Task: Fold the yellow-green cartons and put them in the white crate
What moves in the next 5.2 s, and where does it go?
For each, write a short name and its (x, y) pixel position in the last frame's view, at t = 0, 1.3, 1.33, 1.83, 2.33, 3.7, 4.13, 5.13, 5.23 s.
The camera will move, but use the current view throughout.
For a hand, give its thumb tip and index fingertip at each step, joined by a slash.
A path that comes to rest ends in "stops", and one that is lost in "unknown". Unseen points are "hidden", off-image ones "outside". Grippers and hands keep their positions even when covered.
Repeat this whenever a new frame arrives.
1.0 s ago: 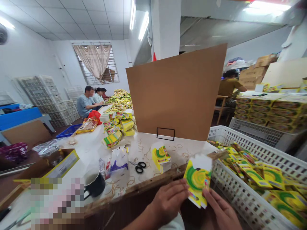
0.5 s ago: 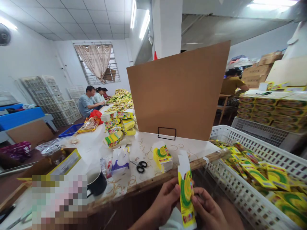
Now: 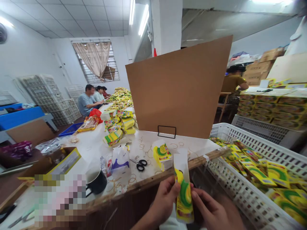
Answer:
yellow-green carton: (183, 190) (188, 202) (188, 202) (185, 200) (186, 201) hidden hidden hidden hidden
yellow-green carton: (162, 151) (162, 151) (162, 151) (162, 151) (162, 151) (162, 151) (163, 151) (203, 177) (201, 179)
left hand: (181, 186)/(187, 182) (191, 215)/(185, 190) (192, 216)/(185, 190) (184, 205)/(185, 182) (181, 205)/(187, 183) (175, 170)/(174, 159) (171, 167)/(165, 151) (195, 211)/(202, 201) (189, 198)/(189, 179)
right hand: (191, 195)/(187, 192) (194, 198)/(191, 191) (194, 197)/(192, 193) (198, 197)/(191, 186) (194, 200)/(189, 183) (236, 192)/(232, 183) (209, 192)/(206, 184) unknown

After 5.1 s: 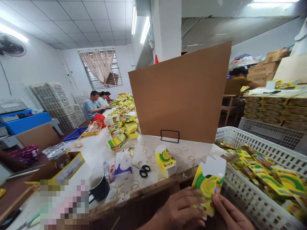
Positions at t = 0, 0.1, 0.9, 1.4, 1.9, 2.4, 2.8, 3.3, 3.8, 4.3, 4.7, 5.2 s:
yellow-green carton: (208, 185) (206, 186) (189, 194) (197, 201) (201, 213) (197, 210) (200, 214) (252, 159) hidden hidden hidden hidden
yellow-green carton: (165, 157) (165, 157) (165, 157) (165, 157) (165, 157) (165, 157) (165, 157) (165, 157) (165, 157) (202, 188) (194, 196) (192, 198)
left hand: (201, 222)/(209, 212) (194, 207)/(194, 187) (190, 190)/(194, 190) (194, 204)/(188, 176) (199, 214)/(190, 180) (194, 208)/(195, 188) (198, 209)/(195, 186) (179, 173)/(177, 161) (167, 169)/(170, 166) (186, 210)/(198, 207) (186, 187)/(191, 179) (189, 200)/(197, 185)

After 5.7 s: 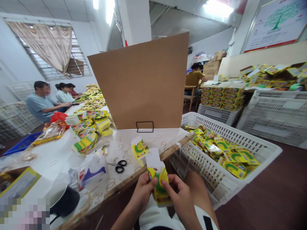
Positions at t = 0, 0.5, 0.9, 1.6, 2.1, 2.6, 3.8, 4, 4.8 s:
yellow-green carton: (158, 180) (162, 180) (164, 194) (166, 191) (165, 190) (174, 180) hidden hidden hidden
yellow-green carton: (140, 148) (140, 148) (140, 148) (140, 148) (140, 148) (140, 148) (162, 182) stops
left hand: (159, 177)/(163, 173) (159, 184)/(154, 162) (164, 198)/(161, 176) (164, 191)/(164, 171) (163, 190)/(163, 170) (161, 178)/(162, 162) (153, 172)/(161, 167) (156, 175)/(163, 170) (160, 176)/(160, 168)
right hand: (163, 180)/(163, 182) (167, 180)/(170, 164) (170, 179)/(168, 180) (169, 181)/(167, 171) (168, 180)/(166, 171) (185, 170)/(184, 164) (168, 178)/(166, 174) (167, 179)/(166, 179) (164, 179)/(164, 184)

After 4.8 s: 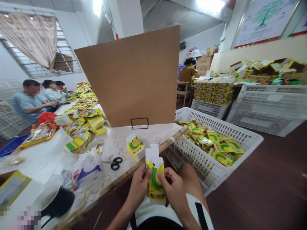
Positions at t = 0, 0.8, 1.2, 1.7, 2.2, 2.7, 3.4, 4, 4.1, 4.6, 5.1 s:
yellow-green carton: (155, 177) (156, 191) (155, 183) (157, 190) (203, 128) hidden hidden hidden hidden hidden hidden
yellow-green carton: (135, 144) (135, 144) (135, 144) (135, 144) (135, 146) (159, 164) (153, 173) (153, 171) (155, 171) (158, 185) (157, 182)
left hand: (154, 170)/(154, 163) (155, 185)/(154, 166) (153, 181)/(153, 165) (157, 184)/(156, 169) (139, 154)/(139, 148) (144, 177)/(151, 171) (147, 169)/(154, 161) (152, 169)/(155, 164) (153, 170)/(152, 161) (156, 186)/(153, 169) (155, 182)/(154, 165)
right hand: (157, 172)/(158, 177) (162, 173)/(159, 167) (159, 177)/(160, 168) (160, 173)/(157, 169) (182, 159)/(183, 154) (167, 166)/(161, 168) (160, 173)/(159, 170) (157, 173)/(156, 177) (158, 172)/(158, 177) (163, 172)/(161, 172) (165, 172)/(160, 166)

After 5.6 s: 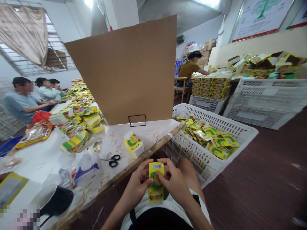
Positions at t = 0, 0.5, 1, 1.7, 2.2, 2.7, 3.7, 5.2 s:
yellow-green carton: (156, 181) (169, 152) hidden hidden hidden hidden hidden hidden
yellow-green carton: (133, 142) (133, 142) (132, 141) (152, 161) (149, 164) (152, 165) (154, 178) hidden
left hand: (155, 180)/(154, 161) (148, 162)/(147, 149) (133, 151)/(135, 149) (144, 169)/(143, 154) (150, 170)/(154, 159) (152, 167)/(146, 152) (154, 178)/(154, 162) (134, 152)/(136, 149)
right hand: (158, 171)/(157, 162) (177, 156)/(179, 150) (164, 162)/(162, 161) (160, 165)/(160, 161) (156, 167)/(154, 164) (157, 168)/(158, 165) (161, 170)/(157, 161) (167, 159)/(161, 161)

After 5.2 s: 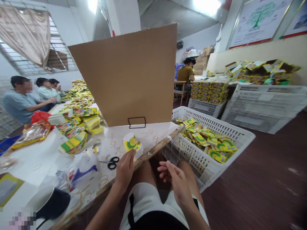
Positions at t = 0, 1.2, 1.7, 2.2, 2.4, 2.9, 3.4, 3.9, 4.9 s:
yellow-green carton: (131, 144) (155, 162) (149, 169) (151, 166) (152, 175) (154, 183) (154, 181) (153, 182) hidden
left hand: (134, 154)/(136, 150) (146, 175)/(143, 159) (145, 167)/(152, 162) (148, 169)/(143, 153) (149, 177)/(148, 159) (153, 183)/(150, 160) (152, 178)/(152, 162) (153, 179)/(152, 163) (137, 153)/(136, 148)
right hand: (167, 161)/(161, 163) (161, 167)/(160, 163) (154, 172)/(154, 169) (155, 171)/(157, 167) (157, 172)/(156, 160) (160, 169)/(160, 158) (156, 176)/(156, 163) (156, 173)/(155, 161) (169, 164)/(168, 160)

